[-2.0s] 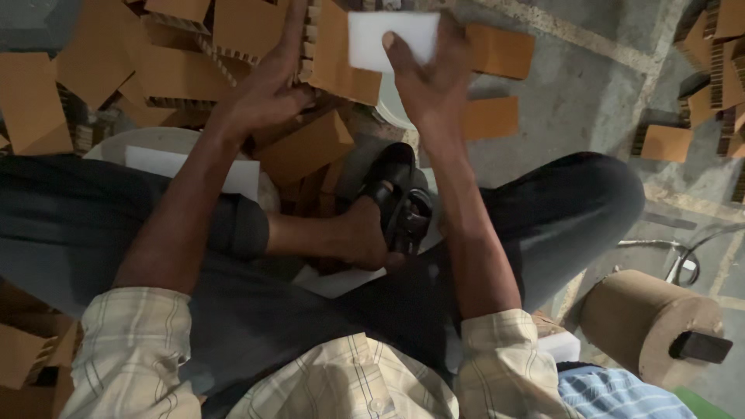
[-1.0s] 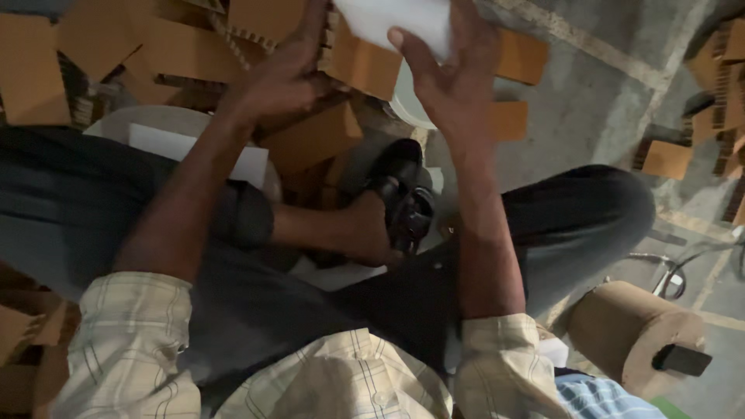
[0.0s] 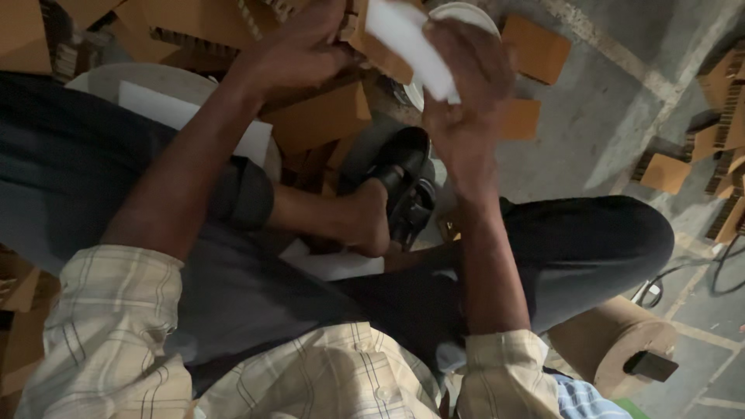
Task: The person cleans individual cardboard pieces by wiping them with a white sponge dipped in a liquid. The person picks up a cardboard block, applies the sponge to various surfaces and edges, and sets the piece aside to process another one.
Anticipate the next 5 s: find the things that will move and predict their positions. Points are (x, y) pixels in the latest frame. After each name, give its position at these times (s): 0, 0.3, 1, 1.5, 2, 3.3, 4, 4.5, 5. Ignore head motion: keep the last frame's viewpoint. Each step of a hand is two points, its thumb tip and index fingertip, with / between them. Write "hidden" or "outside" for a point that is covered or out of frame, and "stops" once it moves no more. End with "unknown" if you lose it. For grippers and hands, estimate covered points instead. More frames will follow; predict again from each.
white foam sponge: (410, 49) (410, 40) (434, 33) (426, 63) (431, 14) (447, 85) (495, 78) (479, 69) (455, 37)
brown honeycomb cardboard block: (375, 44) (379, 40) (380, 23) (390, 6) (388, 31) (378, 32) (397, 15) (416, 30) (398, 29)
left hand: (363, 55)/outside (365, 56)/outside (358, 57)/outside (367, 53)/outside (360, 53)/outside (344, 45)/outside (342, 35)/outside (364, 38)/outside (364, 35)/outside
right hand: (438, 75)/(430, 31) (425, 55)/(427, 24) (433, 45)/(449, 16) (428, 79)/(438, 44) (434, 24)/outside (446, 97)/(465, 68) (494, 80)/(523, 71) (494, 67)/(503, 49) (467, 48)/(497, 25)

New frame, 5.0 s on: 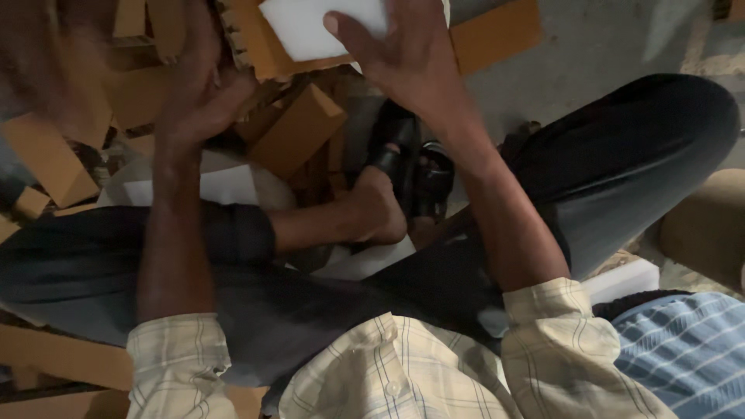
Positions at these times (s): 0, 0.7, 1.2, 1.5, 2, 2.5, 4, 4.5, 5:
white foam sponge: (320, 23) (334, 42) (347, 55) (378, 55) (381, 16) (371, 13) (308, 6) (383, 40) (329, 43)
brown honeycomb cardboard block: (279, 49) (294, 20) (282, 24) (284, 30) (292, 37) (288, 35) (291, 54) (289, 43) (278, 53)
left hand: (246, 78)/outside (262, 68)/outside (276, 75)/outside (260, 75)/outside (265, 82)/outside (267, 81)/outside (276, 81)/outside (273, 83)/(238, 14) (276, 77)/(251, 22)
right hand: (340, 25)/outside (344, 48)/(348, 22) (371, 58)/(353, 37) (399, 64)/(385, 35) (393, 41)/outside (388, 35)/outside (319, 4)/(330, 5) (381, 42)/(391, 24) (331, 53)/(338, 33)

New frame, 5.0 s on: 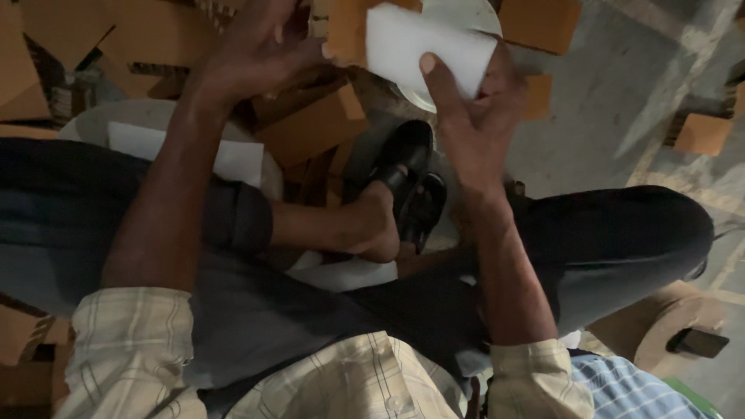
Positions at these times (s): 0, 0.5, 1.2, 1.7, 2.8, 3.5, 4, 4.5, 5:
white foam sponge: (428, 51) (440, 66) (406, 56) (382, 4) (395, 29) (440, 64) (372, 14) (448, 46) (655, 83)
brown honeycomb cardboard block: (349, 29) (369, 32) (360, 20) (376, 36) (382, 34) (377, 21) (345, 36) outside outside
left hand: (336, 51)/outside (336, 60)/outside (337, 59)/outside (326, 55)/outside (339, 48)/outside (331, 50)/outside (319, 37)/outside (318, 31)/outside outside
right hand: (430, 62)/(439, 46) (437, 71)/(451, 62) (406, 72)/(428, 53) (373, 15)/outside (394, 32)/(411, 18) (442, 63)/(466, 47) (373, 20)/outside (445, 43)/(468, 30) (673, 104)/(669, 85)

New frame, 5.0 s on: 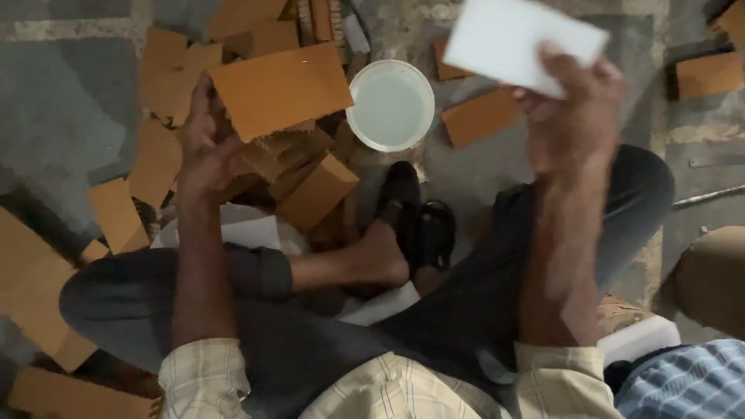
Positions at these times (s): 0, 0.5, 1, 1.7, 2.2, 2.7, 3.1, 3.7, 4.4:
white foam sponge: (524, 43) (647, 25) (654, 16) (471, 81) (369, 149) (333, 176) (366, 186) (419, 202) (449, 173)
brown honeycomb cardboard block: (282, 91) (308, 49) (377, 52) stops
brown honeycomb cardboard block: (255, 126) (255, 126) (255, 126) (255, 126) (255, 126) (255, 126) (255, 126) (255, 126) (310, 150)
left hand: (249, 121)/(212, 63) (294, 77)/(263, 27) (335, 33)/(329, 14) (143, 168)/(149, 173) (164, 190)/(168, 180) (238, 175)/(234, 180) (254, 184)/(231, 164) (253, 174)/(223, 156) (258, 157)/(261, 147)
right hand: (545, 50)/(544, 37) (700, 38)/(671, 12) (712, 30)/(693, 2) (516, 82)/(498, 81) (374, 151)/(398, 106) (330, 178)/(345, 140) (360, 195)/(380, 152) (410, 206)/(436, 170) (418, 173)/(432, 139)

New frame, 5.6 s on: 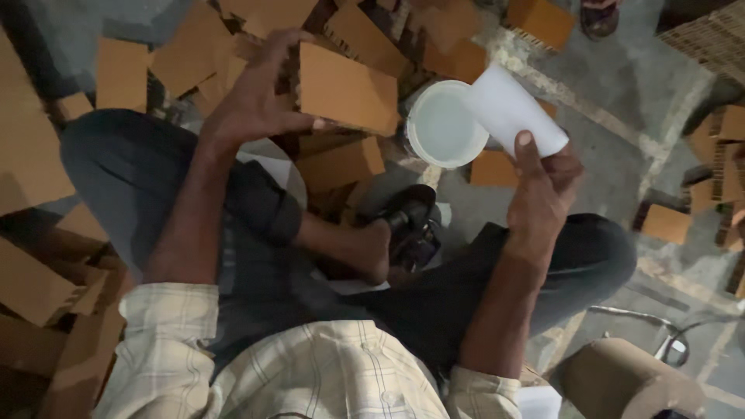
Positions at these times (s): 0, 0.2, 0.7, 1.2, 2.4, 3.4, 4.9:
white foam sponge: (516, 113) (518, 114) (487, 127) (451, 131) (466, 126) (476, 125) (439, 92)
brown honeycomb cardboard block: (347, 90) (350, 82) (326, 54) (336, 38) (386, 91) (406, 106) (408, 118)
left hand: (321, 127)/(313, 43) (320, 117)/(307, 36) (326, 107)/(306, 49) (326, 89)/(294, 29) (360, 124)/(356, 50) (375, 141)/(370, 74) (377, 140)/(385, 64)
right hand: (526, 134)/(530, 125) (531, 130)/(538, 120) (497, 137)/(503, 129) (460, 141)/(470, 138) (466, 130)/(490, 110) (476, 128)/(494, 111) (449, 90)/(460, 76)

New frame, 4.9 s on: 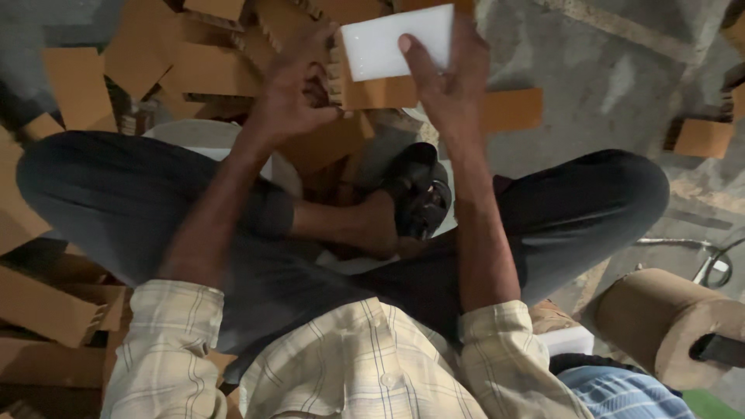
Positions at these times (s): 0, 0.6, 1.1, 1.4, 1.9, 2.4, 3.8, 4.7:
white foam sponge: (398, 43) (440, 58) (408, 35) (451, 56) (451, 55) (399, 45) (385, 68) (383, 78)
left hand: (345, 110)/(333, 22) (340, 105)/(325, 22) (345, 103)/(331, 22) (345, 102)/(334, 26) (348, 102)/(339, 40) (349, 106)/(344, 33) (342, 112)/(327, 23) (338, 109)/(325, 24)
right hand: (407, 38)/(418, 19) (442, 51)/(459, 46) (418, 39)/(429, 6) (453, 55)/(471, 33) (449, 58)/(463, 36) (401, 50)/(413, 17) (390, 75)/(401, 48) (391, 87)/(392, 56)

